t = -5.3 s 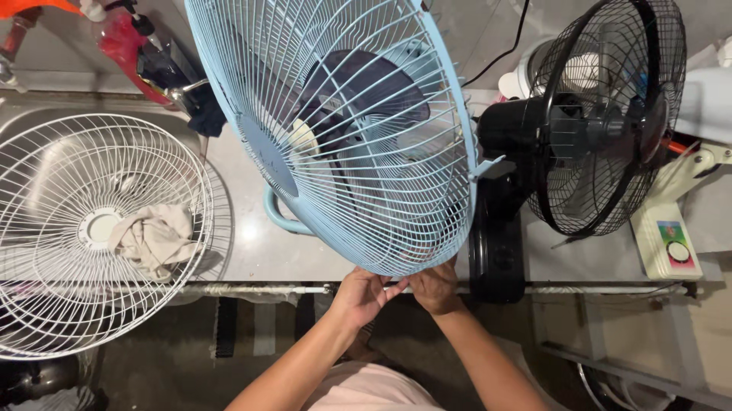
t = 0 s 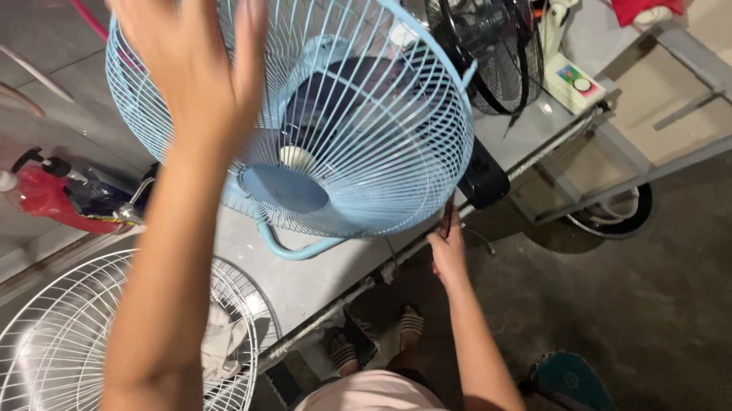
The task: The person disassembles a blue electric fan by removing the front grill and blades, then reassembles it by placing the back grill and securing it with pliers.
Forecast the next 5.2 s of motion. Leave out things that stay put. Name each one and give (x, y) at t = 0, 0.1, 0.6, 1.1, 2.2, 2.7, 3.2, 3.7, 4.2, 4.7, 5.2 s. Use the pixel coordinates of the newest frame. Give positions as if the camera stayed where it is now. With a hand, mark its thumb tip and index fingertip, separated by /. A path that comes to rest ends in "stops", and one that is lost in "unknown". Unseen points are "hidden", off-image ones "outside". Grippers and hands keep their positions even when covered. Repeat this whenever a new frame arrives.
blue electric fan: (300, 120) (300, 120) (307, 131) (303, 133) (292, 121) (281, 125) (272, 127) (290, 109) (295, 107) (292, 104) (280, 109)
left hand: (253, 65)/(227, 32) (296, 178)/(282, 155) (326, 254)/(322, 242) (333, 253)/(330, 248) (148, 160)/(159, 161) (119, 165)/(97, 128) (73, 140)/(50, 113) outside outside outside (101, 2)/outside
right hand: (432, 236)/(451, 205) (431, 223)/(453, 194) (414, 206)/(424, 183) (448, 168)/(448, 156) (439, 137)/(453, 94) (438, 145)/(445, 109) (494, 116)/(480, 95) (477, 67)/(455, 63) (466, 70)/(432, 69) (464, 136)/(451, 125) (411, 205)/(421, 188)

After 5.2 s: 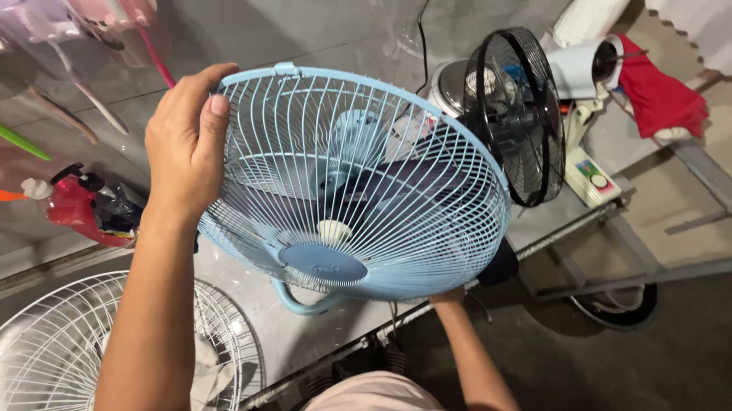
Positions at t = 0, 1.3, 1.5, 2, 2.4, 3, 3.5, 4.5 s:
blue electric fan: (345, 192) (351, 203) (342, 200) (331, 201) (344, 199) (342, 188) (343, 185) (330, 179)
red-handled pliers: hidden (543, 233) (581, 244) (511, 255) (475, 260) (438, 266) hidden hidden
left hand: (222, 94)/(228, 73) (226, 98)/(232, 88) (198, 105)/(209, 82) (192, 258)/(198, 242) (266, 246)/(256, 237) (269, 263)/(257, 258) (302, 289)/(283, 287) (296, 342)/(295, 324)
right hand: (425, 269)/(437, 253) (548, 281)/(555, 212) (561, 289)/(581, 233) (427, 284)/(435, 269) (392, 273)/(399, 253) (384, 244)/(389, 229) (365, 201)/(367, 187) (423, 272)/(419, 251)

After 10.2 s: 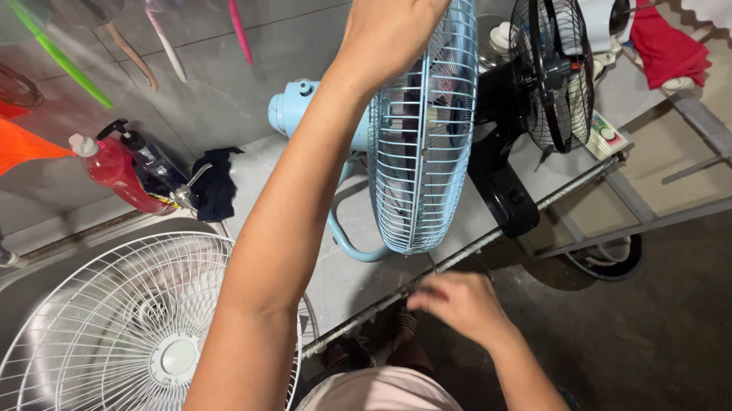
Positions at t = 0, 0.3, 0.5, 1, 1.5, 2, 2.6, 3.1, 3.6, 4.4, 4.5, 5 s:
blue electric fan: (406, 126) (406, 126) (402, 127) (372, 124) stops
red-handled pliers: (421, 292) (426, 290) (433, 302) (552, 231) (528, 170) (525, 167) (511, 162) stops
beige fan power cord: hidden hidden hidden (433, 257) (433, 257) (433, 257) (435, 288) (459, 293) (380, 302) (306, 327) (307, 333) (278, 322)
left hand: outside outside outside/(426, 4) (413, 147)/(409, 106) (312, 313)/(285, 312) (389, 263)/(373, 256) (380, 261)/(384, 258) (292, 268)/(294, 258) (353, 313)/(343, 293) (330, 312)/(345, 315) (325, 313)/(342, 316) (226, 296)/(249, 299)
right hand: (415, 293)/(434, 283) (419, 295)/(430, 277) (426, 315)/(436, 297) (547, 231)/(545, 226) (523, 174)/(529, 162) (531, 175)/(529, 173) (446, 310)/(443, 309) (482, 296)/(477, 301) (450, 292)/(437, 307) (387, 311)/(382, 282) (380, 345)/(386, 313) (434, 320)/(433, 319)

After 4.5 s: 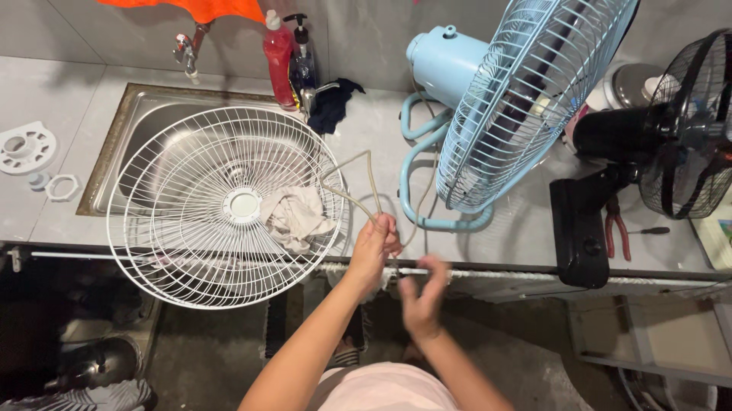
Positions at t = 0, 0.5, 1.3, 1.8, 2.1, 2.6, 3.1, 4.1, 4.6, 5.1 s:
blue electric fan: (512, 100) (512, 100) (512, 100) (512, 100) (512, 100) (512, 100) (512, 100) (505, 103) (499, 117) (500, 138)
beige fan power cord: (368, 205) (345, 204) (363, 218) (475, 110) outside outside (455, 67) hidden hidden (470, 63)
left hand: (382, 218)/(391, 232) (328, 153)/(339, 168) (352, 243)/(358, 238) (394, 117)/(404, 109) outside (485, 16)/(491, 1) (482, 78)/(479, 67) (468, 99)/(469, 71) (451, 64)/(454, 53) (487, 35)/(480, 22)
right hand: (406, 273)/(427, 253) (454, 316)/(453, 315) (373, 246)/(384, 189) (595, 208)/(581, 186) outside outside outside (517, 106)/(514, 100) (480, 166)/(483, 158) (470, 189)/(479, 182)

